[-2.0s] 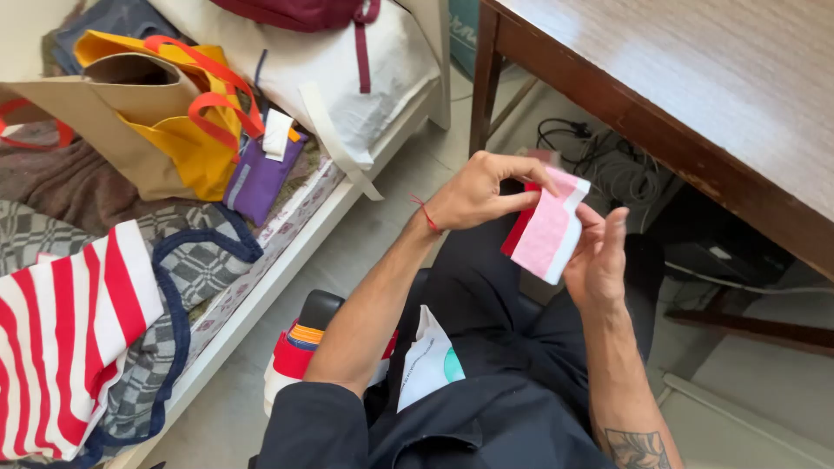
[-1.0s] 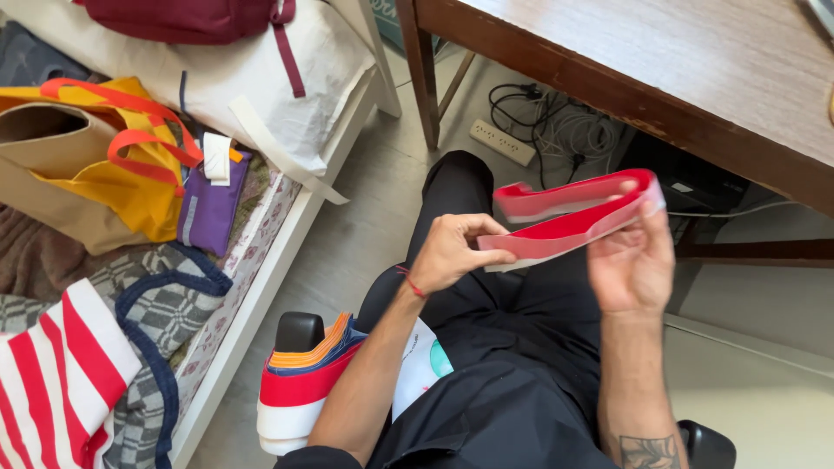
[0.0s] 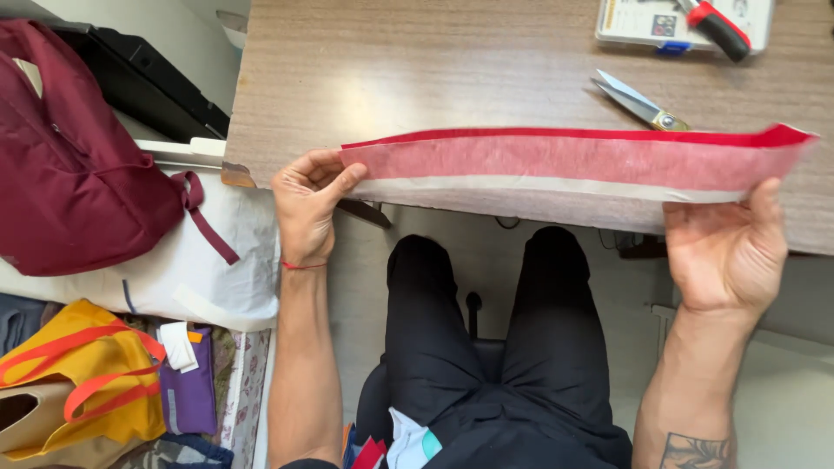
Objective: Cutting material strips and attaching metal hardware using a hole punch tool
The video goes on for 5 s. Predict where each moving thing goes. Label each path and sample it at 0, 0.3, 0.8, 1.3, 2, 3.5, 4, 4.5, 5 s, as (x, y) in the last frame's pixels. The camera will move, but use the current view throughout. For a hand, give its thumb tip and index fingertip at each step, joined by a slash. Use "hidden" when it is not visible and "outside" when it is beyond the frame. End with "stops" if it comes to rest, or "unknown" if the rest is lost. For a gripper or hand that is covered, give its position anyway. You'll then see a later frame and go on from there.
red and white fabric strip: (573, 162) (574, 139) (544, 135) (513, 132) (511, 131) (505, 124) (498, 131) (503, 125) (496, 75)
gold-handled scissors: (658, 115) (658, 115) (658, 115) (658, 115) (658, 115) (658, 115) (658, 115) (658, 115) (713, 127)
left hand: (362, 171)/(344, 160) (363, 134)/(344, 125) (363, 116)/(355, 110) (356, 108)/(345, 104) (351, 107)/(350, 107) (638, 140)/(659, 130) (667, 136)/(666, 138) (673, 152)/(690, 122) (677, 90)/(693, 40)
right hand: (773, 182)/(750, 141) (745, 155)/(776, 154) (708, 157)/(716, 162) (661, 152)/(678, 144) (644, 152)/(677, 127) (670, 153)/(671, 142) (672, 156)/(677, 149) (674, 164)/(739, 151) (741, 155)/(762, 135)

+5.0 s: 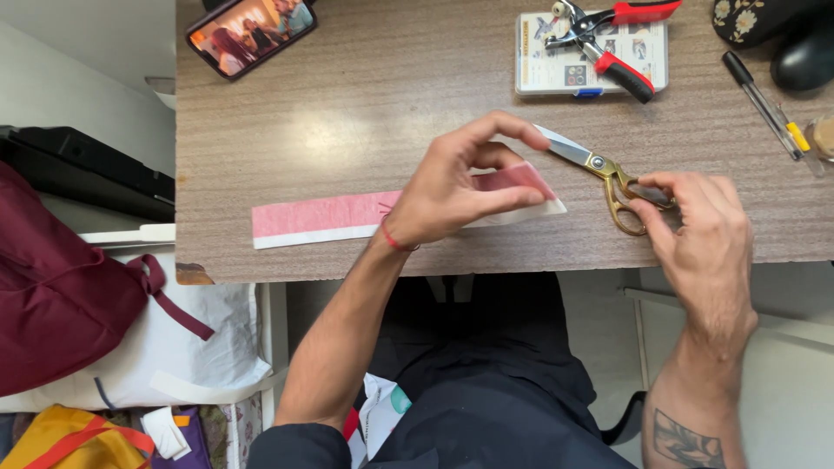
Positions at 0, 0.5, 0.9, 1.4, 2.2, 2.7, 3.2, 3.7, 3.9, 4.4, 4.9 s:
red and white fabric strip: (371, 214) (341, 225) stops
gold-handled scissors: (605, 169) (600, 176) (587, 292) (512, 343) (507, 338) (504, 340) (498, 339) (495, 348) (495, 348) (499, 345) (599, 283)
left hand: (545, 200)/(546, 153) (478, 215)/(478, 156) (473, 208)/(483, 160) (478, 226)/(500, 181) (485, 258)/(522, 207) (480, 273)/(527, 216) (480, 271)/(525, 211) (479, 294)/(533, 232) (478, 293)/(534, 234) (489, 309)/(538, 252) (495, 248)/(524, 190)
right hand: (631, 202)/(645, 184) (625, 228)/(658, 178) (548, 374)/(539, 346) (543, 423)/(509, 398) (526, 411)/(503, 386) (528, 416)/(500, 390) (505, 416)/(499, 392) (520, 427)/(498, 400) (508, 430)/(499, 400) (528, 416)/(504, 398) (567, 347)/(561, 321)

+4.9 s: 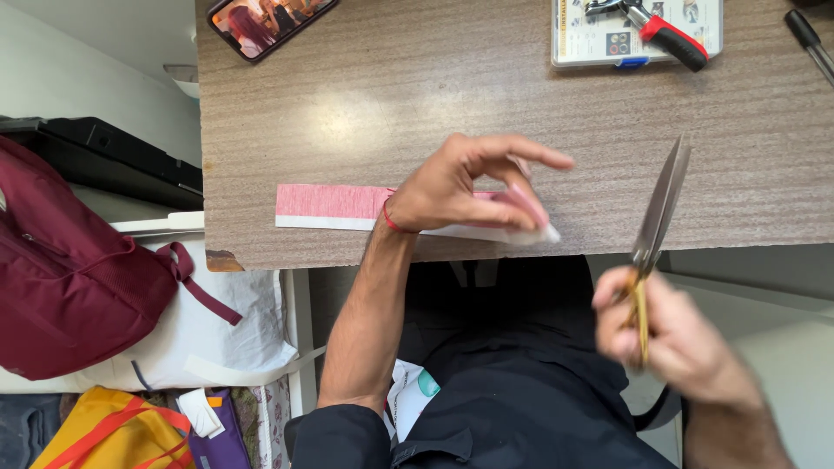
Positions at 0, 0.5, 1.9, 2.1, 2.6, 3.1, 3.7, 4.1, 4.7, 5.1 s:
red and white fabric strip: (369, 207) (382, 209) (214, 353) (318, 267) (476, 233) (470, 224) (492, 199) (495, 203) (506, 195) (512, 195)
gold-handled scissors: (642, 264) (676, 141) stops
left hand: (537, 229)/(569, 166) (546, 153)/(559, 113) outside outside (478, 223)/(455, 213) (449, 206)/(437, 193) (383, 206)/(373, 205) (384, 223)/(384, 224) (395, 221)/(394, 226) (399, 223)/(403, 230)
right hand: (608, 331)/(600, 305) (678, 197)/(703, 169) (442, 318)/(415, 281) (470, 246)/(472, 207) (538, 210)/(493, 193) (483, 229)/(487, 216) (566, 211)/(578, 195) (596, 194)/(615, 193) (633, 169)/(630, 176) (635, 167)/(637, 175)

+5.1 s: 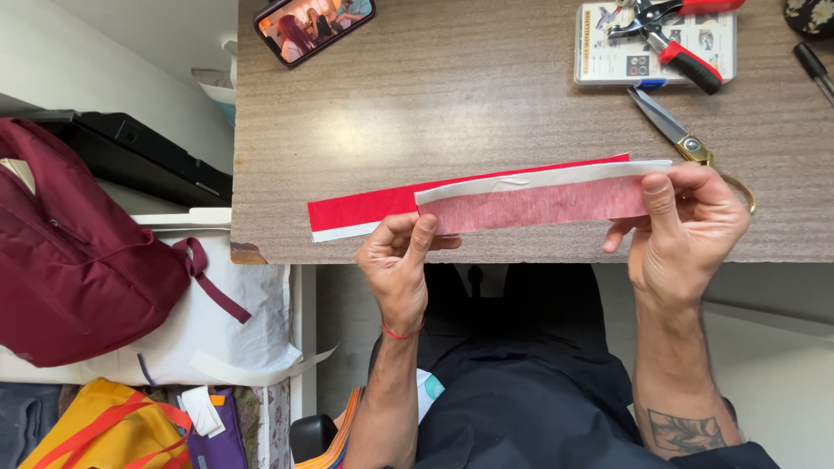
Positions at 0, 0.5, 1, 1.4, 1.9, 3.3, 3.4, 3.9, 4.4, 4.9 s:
red and white fabric strip: (540, 198) (548, 211) (583, 259) (546, 240) (517, 283) (491, 258) (502, 265) (505, 267) (510, 266) (525, 247)
gold-handled scissors: (692, 149) (692, 149) (692, 149) (692, 149) (697, 151) (539, 363) (539, 359) (529, 344) (526, 341) (640, 305)
left hand: (429, 219)/(431, 227) (438, 225)/(436, 226) (604, 288)/(609, 270) (569, 258)/(580, 249) (527, 310)/(539, 298) (489, 279)/(503, 264) (494, 293)/(512, 274) (495, 294)/(513, 283) (498, 293)/(508, 276) (520, 281)/(537, 266)
right hand: (659, 177)/(659, 186) (669, 193)/(668, 202) (598, 263)/(612, 257) (718, 181)/(727, 160) (710, 198)/(712, 181) (578, 457)/(545, 417) (575, 448)/(544, 407) (562, 442)/(540, 400) (552, 428)/(537, 401) (642, 406)/(605, 364)

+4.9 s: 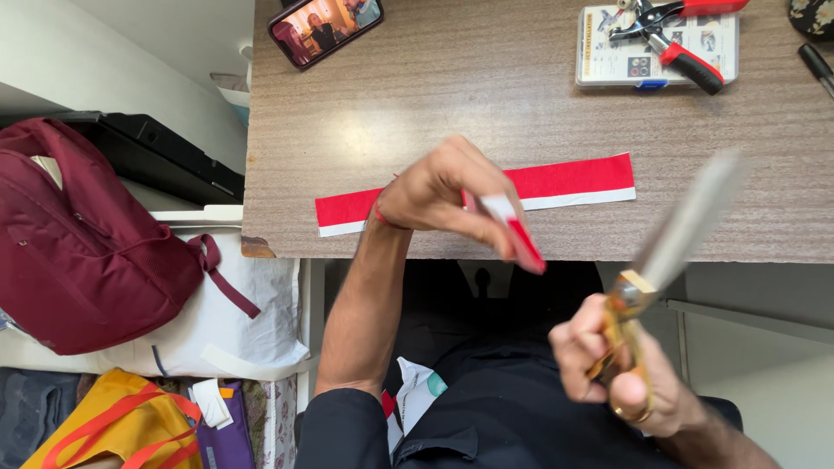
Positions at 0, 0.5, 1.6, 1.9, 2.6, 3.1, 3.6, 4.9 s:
red and white fabric strip: (516, 234) (479, 96) (488, 122) stops
red and white fabric strip: (532, 185) (532, 185) (473, 193) (471, 191) (510, 176) (512, 239) (531, 237) (536, 220)
gold-handled scissors: (631, 294) (644, 210) (670, 155) (668, 162) (623, 273) (645, 210) (716, 204) (750, 228)
left hand: (511, 267)/(528, 253) (442, 38)/(462, 23) (350, 221)/(318, 209) (351, 206)/(335, 214) (538, 259)/(498, 201) (498, 270)/(486, 256) (448, 258)/(436, 263) (438, 242)/(428, 255)
right hand: (630, 391)/(600, 356) (525, 195)/(589, 192) (610, 194)/(686, 148) (594, 176)/(653, 172) (515, 259)/(578, 241) (530, 249)/(584, 195) (600, 230)/(648, 209) (653, 212)/(718, 210)

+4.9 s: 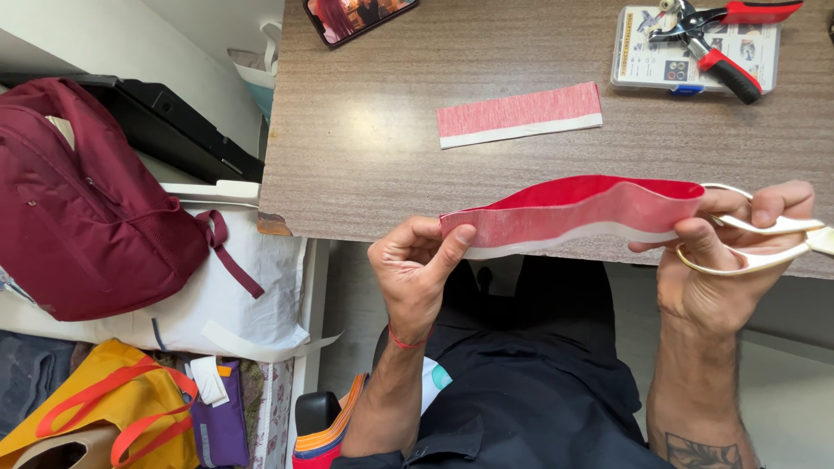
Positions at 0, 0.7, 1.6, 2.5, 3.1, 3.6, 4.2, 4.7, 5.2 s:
red and white fabric strip: (573, 214) (516, 296) (527, 231) (567, 226) (547, 293) (559, 281) (533, 291) (493, 260) (496, 257)
gold-handled scissors: (798, 234) (667, 211) (769, 219) (783, 233) (753, 368) (780, 363) (781, 384) (701, 320) (569, 385)
left hand: (470, 229)/(458, 242) (482, 303)/(474, 288) (430, 246)/(422, 256) (468, 243)/(455, 261) (566, 290)/(571, 284) (546, 285)/(548, 279) (562, 320)/(545, 259) (502, 257)/(503, 259) (502, 246)/(503, 251)
right hand: (688, 215)/(754, 218) (580, 250)/(605, 220) (625, 209)/(695, 212) (688, 191)/(730, 214) (577, 302)/(669, 305) (584, 293)/(695, 293) (592, 296)/(704, 306) (654, 412)/(627, 352) outside/(562, 433)

